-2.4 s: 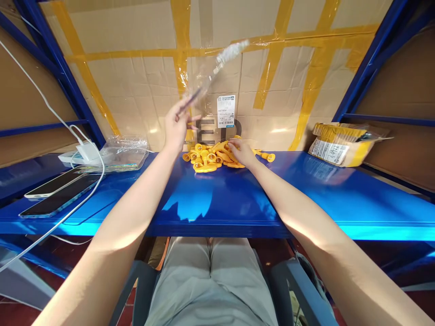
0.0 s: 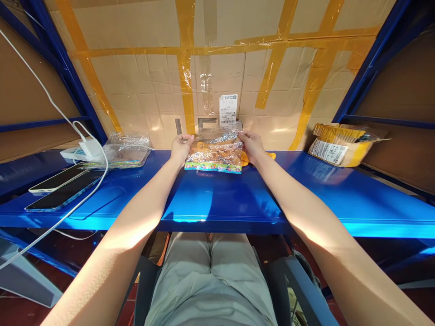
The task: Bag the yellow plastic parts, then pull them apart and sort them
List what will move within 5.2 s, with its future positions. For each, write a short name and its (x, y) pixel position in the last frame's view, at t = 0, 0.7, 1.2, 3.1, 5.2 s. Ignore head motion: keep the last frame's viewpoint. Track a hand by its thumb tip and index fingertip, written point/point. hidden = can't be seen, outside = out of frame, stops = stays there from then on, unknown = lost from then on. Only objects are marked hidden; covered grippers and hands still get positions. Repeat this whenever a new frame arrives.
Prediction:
clear plastic bag with colorful edge: (215, 150) (218, 145) (222, 144) (219, 147) (126, 148)
left hand: (196, 135)/(191, 137) (201, 135)/(192, 143) (206, 136)/(197, 148) (202, 147)/(196, 125) (197, 155)/(201, 149)
right hand: (234, 130)/(235, 134) (235, 132)/(236, 132) (241, 128)/(240, 128) (235, 131)/(235, 133) (224, 155)/(224, 154)

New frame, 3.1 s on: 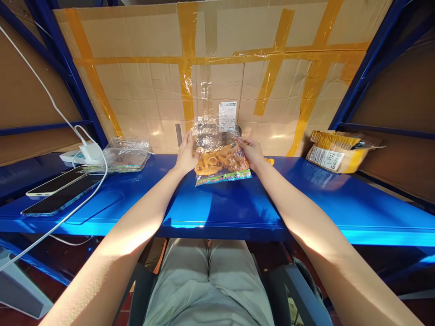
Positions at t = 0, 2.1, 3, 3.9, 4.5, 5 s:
clear plastic bag with colorful edge: (218, 152) (126, 152) stops
left hand: (201, 152)/(196, 130) (196, 160)/(200, 154) (206, 157)/(211, 144) (208, 157)/(208, 149) stops
right hand: (234, 137)/(234, 139) (223, 161)/(223, 159) (217, 156)/(212, 155) (222, 156)/(221, 152) (223, 158)/(219, 156) (225, 155)/(222, 150)

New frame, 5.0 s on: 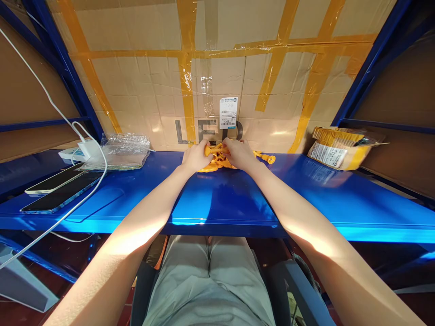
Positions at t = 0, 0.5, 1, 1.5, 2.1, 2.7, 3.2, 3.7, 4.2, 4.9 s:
slim yellow plastic part: (212, 150) (211, 151) (211, 151) (211, 152) (210, 152) (205, 153) (185, 150) (171, 151) (161, 152) (163, 151)
left hand: (210, 155)/(209, 146) (208, 156)/(207, 147) (209, 156)/(207, 147) (209, 157)/(207, 149) (209, 158)/(207, 150) (201, 157)/(204, 152) (185, 157)/(188, 150) unknown

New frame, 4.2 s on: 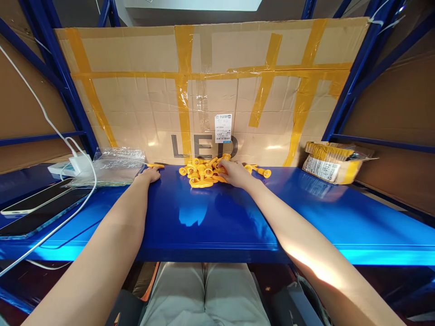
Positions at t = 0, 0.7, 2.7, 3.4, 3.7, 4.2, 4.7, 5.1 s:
tapered yellow plastic part: hidden hidden hidden hidden (232, 140) (206, 157) (206, 161) (206, 161)
short yellow plastic socket part: hidden hidden (258, 164) (249, 164) (242, 147) (218, 158) stops
left hand: (159, 172)/(158, 167) (161, 167)/(161, 167) (226, 183)/(230, 174) (214, 171)/(221, 165) (203, 165)/(207, 148) (201, 161)/(205, 147) (201, 164)/(204, 155) (202, 165)/(204, 157)
right hand: (220, 173)/(218, 169) (222, 171)/(219, 166) (257, 166)/(259, 165) (246, 166)/(246, 167) (238, 150)/(239, 147) (219, 161)/(212, 155) (214, 165)/(212, 160) (216, 166)/(213, 161)

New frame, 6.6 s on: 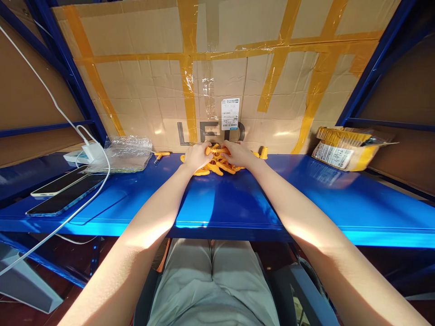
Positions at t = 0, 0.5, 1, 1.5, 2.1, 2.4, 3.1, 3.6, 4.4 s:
short yellow plastic socket part: (224, 149) (224, 149) (224, 148) (223, 147) (223, 147) (223, 148) (223, 147) (224, 147) (273, 141)
right hand: (223, 153)/(220, 149) (223, 152)/(219, 149) (226, 150)/(222, 147) (224, 150)/(220, 147) (227, 148)/(221, 145) (224, 150)/(220, 147) (225, 150)/(221, 146) (227, 148)/(222, 145) (268, 140)/(269, 140)

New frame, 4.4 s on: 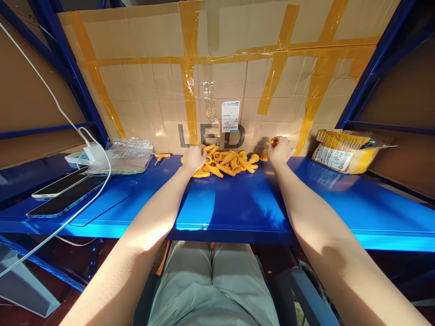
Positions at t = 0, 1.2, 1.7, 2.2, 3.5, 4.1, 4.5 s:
tapered yellow plastic part: (205, 149) hidden (182, 139) (162, 149) (165, 154) stops
short yellow plastic socket part: (273, 143) (268, 154) stops
yellow plastic part with round socket: hidden (258, 155) (258, 155) (258, 155) (258, 154) (248, 127) (226, 139)
right hand: (268, 143)/(269, 142) (266, 165)/(264, 159) (265, 163)/(263, 160) (265, 164)/(263, 162) (249, 161)/(251, 156) (238, 128)/(243, 121) (214, 140)/(219, 138)

